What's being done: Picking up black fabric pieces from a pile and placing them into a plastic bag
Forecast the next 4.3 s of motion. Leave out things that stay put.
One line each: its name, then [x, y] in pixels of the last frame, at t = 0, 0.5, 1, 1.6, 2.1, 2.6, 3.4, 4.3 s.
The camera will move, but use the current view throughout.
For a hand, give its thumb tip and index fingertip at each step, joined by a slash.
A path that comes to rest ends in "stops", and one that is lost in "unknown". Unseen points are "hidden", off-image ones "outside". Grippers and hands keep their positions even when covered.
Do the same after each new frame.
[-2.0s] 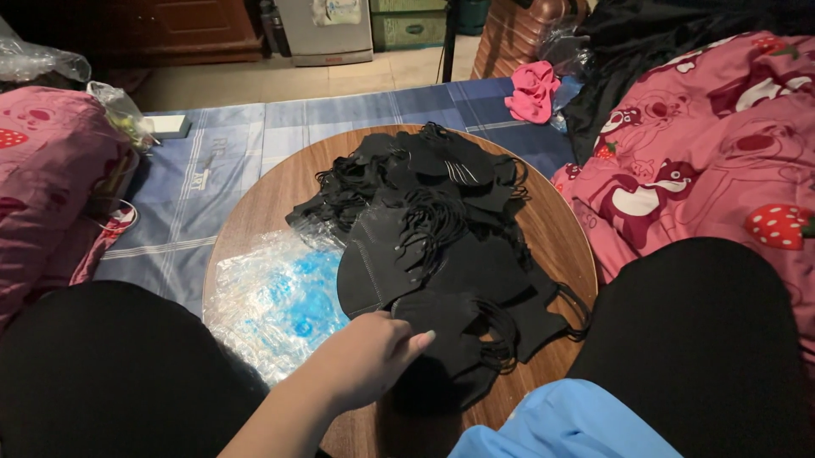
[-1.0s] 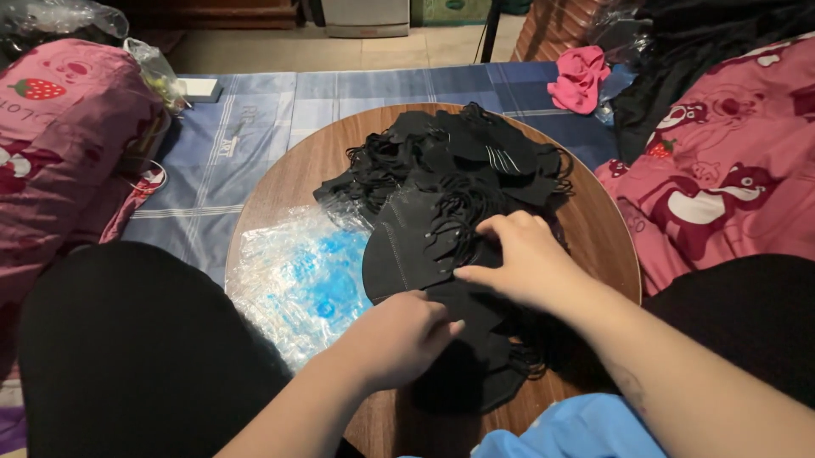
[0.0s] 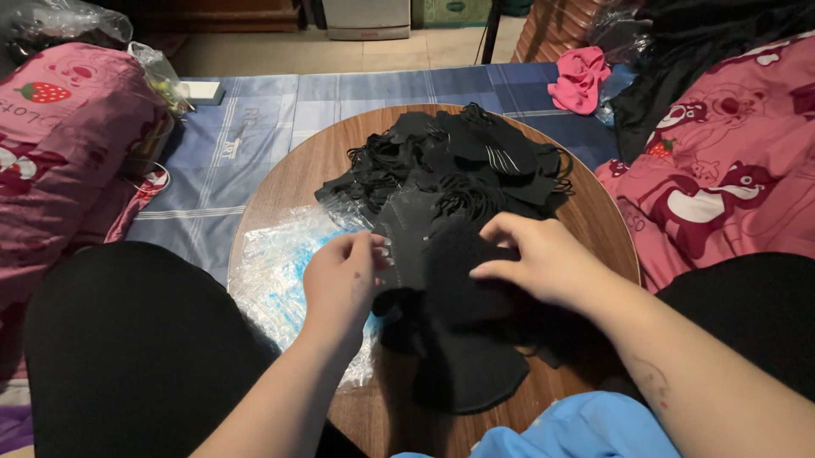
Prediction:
stack of black face masks: [469, 270] [488, 234] [448, 286] [429, 256] [423, 252] [349, 227] [405, 242] [413, 238]
small bunch of black face masks: [488, 144] [488, 144] [488, 144] [488, 144] [479, 140] [505, 136] [434, 246] [467, 242]
left hand: [367, 241]/[389, 249] [377, 240]/[399, 255] [439, 244]/[462, 269] [413, 237]/[439, 253] [400, 237]/[424, 254] [331, 209]/[360, 221] [415, 229]/[441, 229] [406, 218]/[458, 242]
right hand: [479, 273]/[480, 246] [503, 208]/[500, 198] [448, 246]/[439, 242] [482, 166]/[504, 133] [494, 148]/[507, 149] [508, 131]/[512, 118] [440, 230]/[437, 235] [480, 195]/[493, 185]

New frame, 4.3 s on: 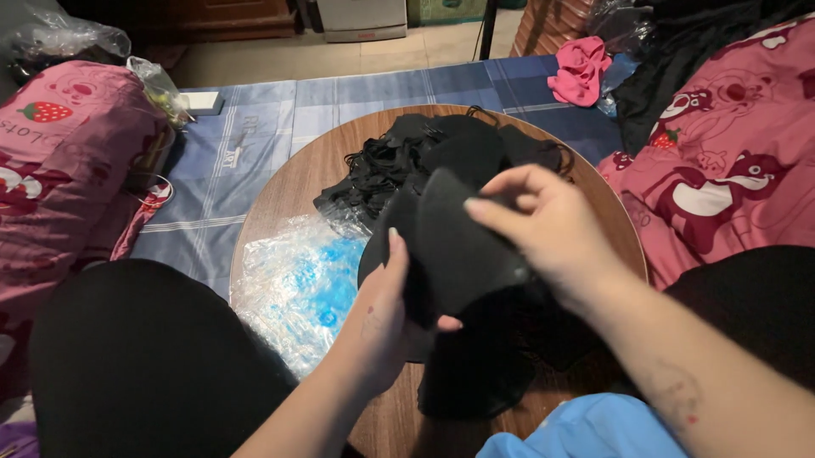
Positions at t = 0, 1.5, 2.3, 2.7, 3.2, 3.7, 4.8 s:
stack of black face masks: [407, 248] [439, 266] [442, 273] [391, 250] [342, 240] [360, 241] [391, 245]
small bunch of black face masks: [465, 248] [453, 267] [453, 275] hidden hidden hidden hidden
black face mask: hidden hidden hidden hidden [473, 243] [482, 241] [494, 167]
left hand: [400, 228]/[456, 249] [432, 243]/[450, 274] [441, 250]/[465, 275] [390, 224]/[408, 257] [324, 211]/[346, 238] [346, 212]/[371, 244] [383, 230]/[406, 256]
right hand: [475, 200]/[489, 189] [447, 227]/[449, 224] [446, 237]/[440, 215] [459, 250]/[457, 222] [480, 252]/[501, 194] [510, 219]/[519, 206] [532, 154]/[541, 146]

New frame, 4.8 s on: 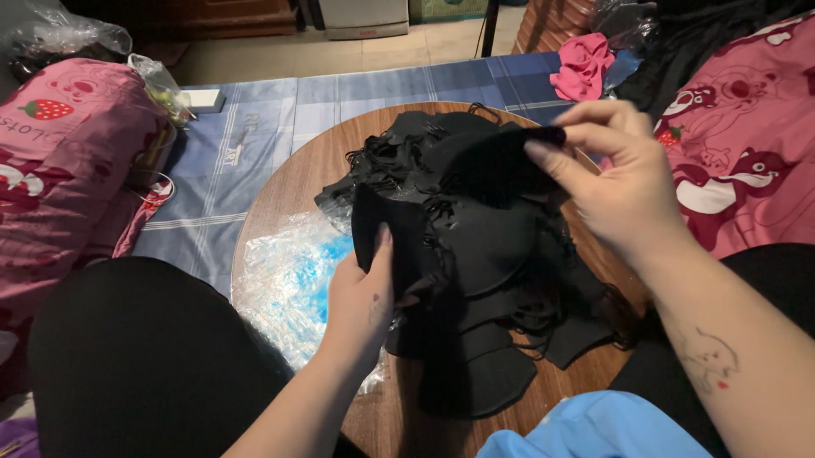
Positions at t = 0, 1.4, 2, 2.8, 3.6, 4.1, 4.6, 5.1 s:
stack of black face masks: [392, 242] [441, 269] [440, 279] [448, 286] [376, 242] [389, 244] stops
black face mask: [497, 163] [448, 266] hidden hidden hidden hidden hidden hidden
black face mask: [486, 244] [486, 244] [486, 244] [486, 244] [486, 244] [478, 246] [492, 235] [498, 169]
left hand: [385, 227]/[407, 253] [445, 244]/[466, 258] [463, 267]/[466, 300] [466, 272]/[481, 309] [368, 214]/[385, 243] [384, 218]/[403, 248] [387, 223]/[406, 254] [383, 225]/[413, 260]
right hand: [535, 150]/[544, 142] [439, 228]/[435, 192] [426, 253]/[406, 233] [435, 269]/[412, 248] [486, 275]/[506, 209] [511, 238]/[536, 224] [537, 189]/[537, 191] [576, 149]/[544, 129]

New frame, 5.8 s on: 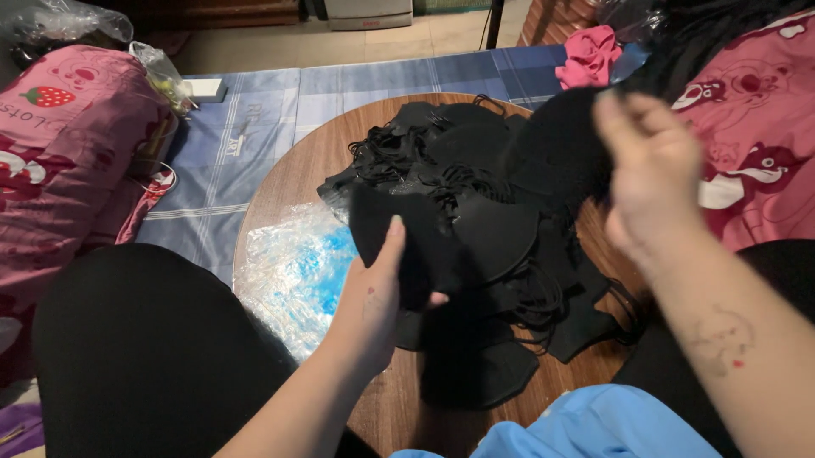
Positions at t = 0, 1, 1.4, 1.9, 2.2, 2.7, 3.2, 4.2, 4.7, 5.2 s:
stack of black face masks: [401, 242] [431, 263] [440, 266] [438, 264] [441, 278] [438, 272] [440, 266] [436, 259] stops
black face mask: [558, 146] [450, 254] [449, 263] hidden hidden hidden hidden hidden hidden hidden
left hand: [399, 219]/[427, 228] [449, 235]/[472, 246] [446, 241]/[471, 255] [456, 249]/[472, 260] [461, 266]/[470, 298] [449, 278]/[451, 308] [441, 277]/[444, 304] [447, 268]/[438, 295] [450, 264]/[443, 293] [446, 276]/[433, 297]
right hand: [607, 101]/[614, 100] [462, 217]/[453, 201] [453, 221]/[441, 206] [437, 240]/[423, 192] [423, 258]/[403, 233] [417, 249]/[406, 233] [422, 246]/[415, 215] [426, 231]/[422, 208] [432, 226]/[425, 213] [428, 232]/[419, 223]

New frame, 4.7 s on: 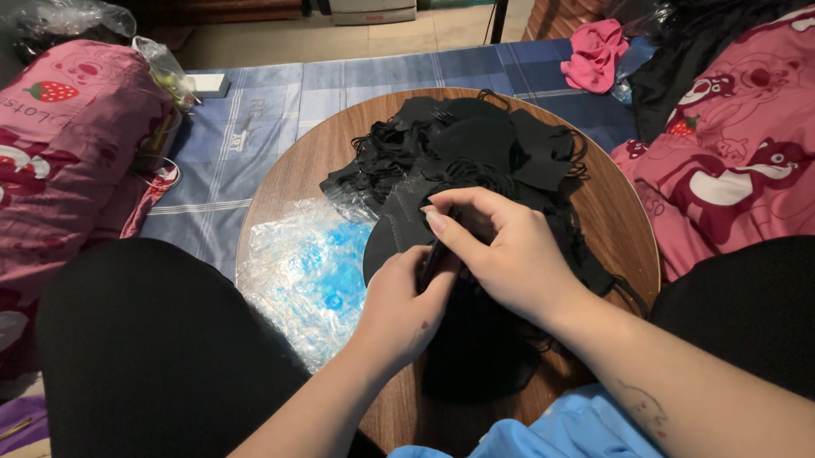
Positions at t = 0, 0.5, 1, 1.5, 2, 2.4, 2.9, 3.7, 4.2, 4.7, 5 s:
stack of black face masks: [439, 254] [438, 255] [437, 256] [441, 253] [427, 250] [379, 229] [381, 230] [395, 235] [408, 248] [439, 259] [439, 259]
black face mask: hidden hidden hidden hidden hidden [485, 236] [498, 185] [558, 125] [462, 241] [453, 255] [453, 256]
left hand: [453, 259]/[446, 288] [448, 271]/[435, 293] [442, 261]/[439, 290] [438, 259]/[442, 289] [422, 228]/[433, 258] [361, 194]/[384, 233] [364, 209]/[385, 238] [380, 211]/[425, 229] [417, 216]/[469, 235] [446, 236]/[473, 249] [447, 239]/[471, 248]
right hand: [435, 221]/[428, 208] [431, 227]/[422, 218] [428, 231]/[422, 197] [416, 250]/[418, 210] [436, 242]/[441, 209] [502, 236]/[520, 195] [535, 173]/[539, 157] [598, 89]/[607, 95] [478, 189]/[468, 164] [452, 220]/[438, 201] [456, 220]/[435, 196]

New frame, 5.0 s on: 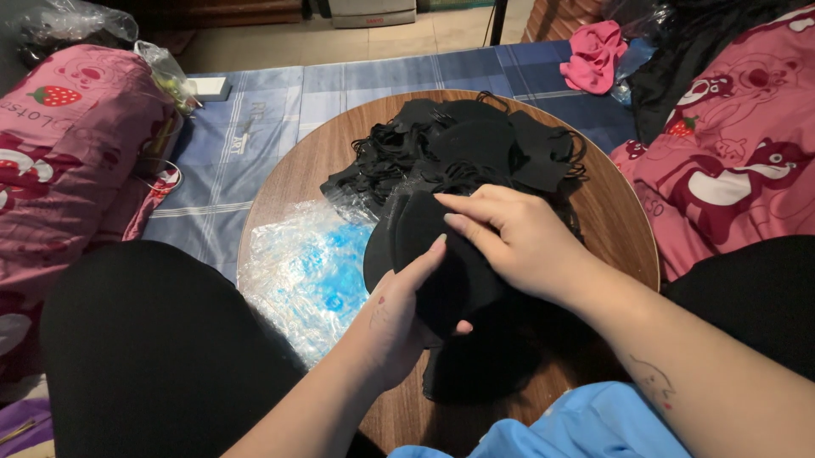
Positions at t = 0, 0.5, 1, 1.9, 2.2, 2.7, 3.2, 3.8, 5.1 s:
stack of black face masks: [439, 261] [442, 263] [442, 262] [420, 254] [379, 233] [377, 233] [372, 229] [369, 231] [432, 261]
black face mask: [487, 242] [487, 242] [487, 242] [487, 242] [487, 242] [484, 232] [506, 198] [494, 158] [442, 256]
left hand: [447, 241]/[471, 249] [449, 243]/[471, 251] [454, 254]/[470, 270] [434, 219]/[443, 270] [374, 198]/[386, 238] [363, 207]/[377, 243] [361, 205]/[381, 239] [357, 202]/[376, 234] [448, 230]/[473, 239]
right hand: [456, 221]/[435, 198] [450, 223]/[434, 204] [443, 235]/[427, 196] [464, 243]/[453, 203] [478, 239]/[487, 198] [503, 232]/[516, 199] [527, 172]/[535, 157] [524, 174]/[508, 144] [442, 222]/[438, 205]

